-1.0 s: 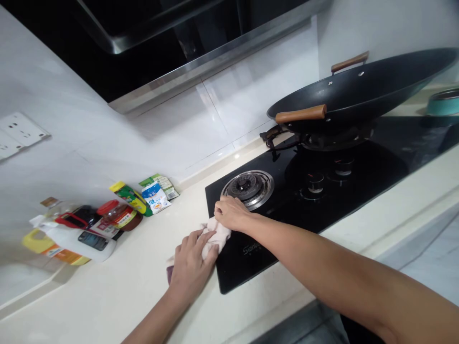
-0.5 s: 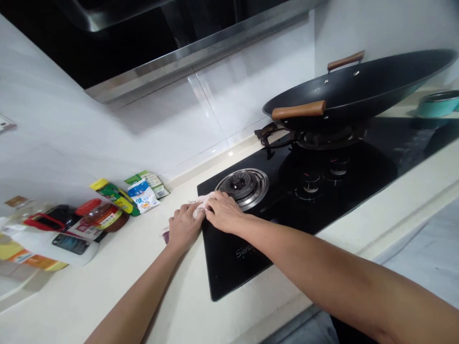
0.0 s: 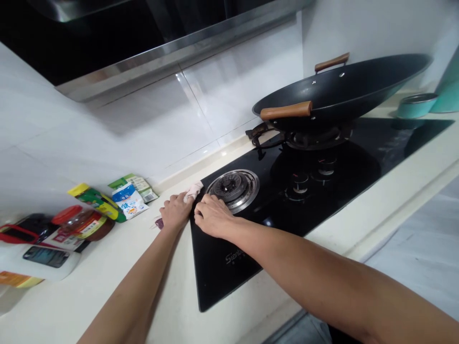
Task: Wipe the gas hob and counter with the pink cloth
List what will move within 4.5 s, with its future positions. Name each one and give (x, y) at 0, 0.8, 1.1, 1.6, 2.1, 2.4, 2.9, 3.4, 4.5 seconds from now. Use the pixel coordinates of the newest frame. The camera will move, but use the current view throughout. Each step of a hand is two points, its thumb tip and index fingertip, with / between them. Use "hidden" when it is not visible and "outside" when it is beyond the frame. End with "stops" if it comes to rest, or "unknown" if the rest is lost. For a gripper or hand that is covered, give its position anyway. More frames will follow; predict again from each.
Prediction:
pink cloth: (185, 221) (187, 231) (190, 230) (188, 236) (190, 244) (190, 244) (190, 249) (192, 269) (192, 236)
right hand: (196, 214)/(197, 218) (198, 215)/(201, 221) (200, 217)/(205, 223) (198, 222)/(204, 228) (195, 227)/(203, 231) (193, 237)/(196, 238) (193, 231)/(196, 230) (185, 222)/(186, 215) (204, 239)/(208, 228)

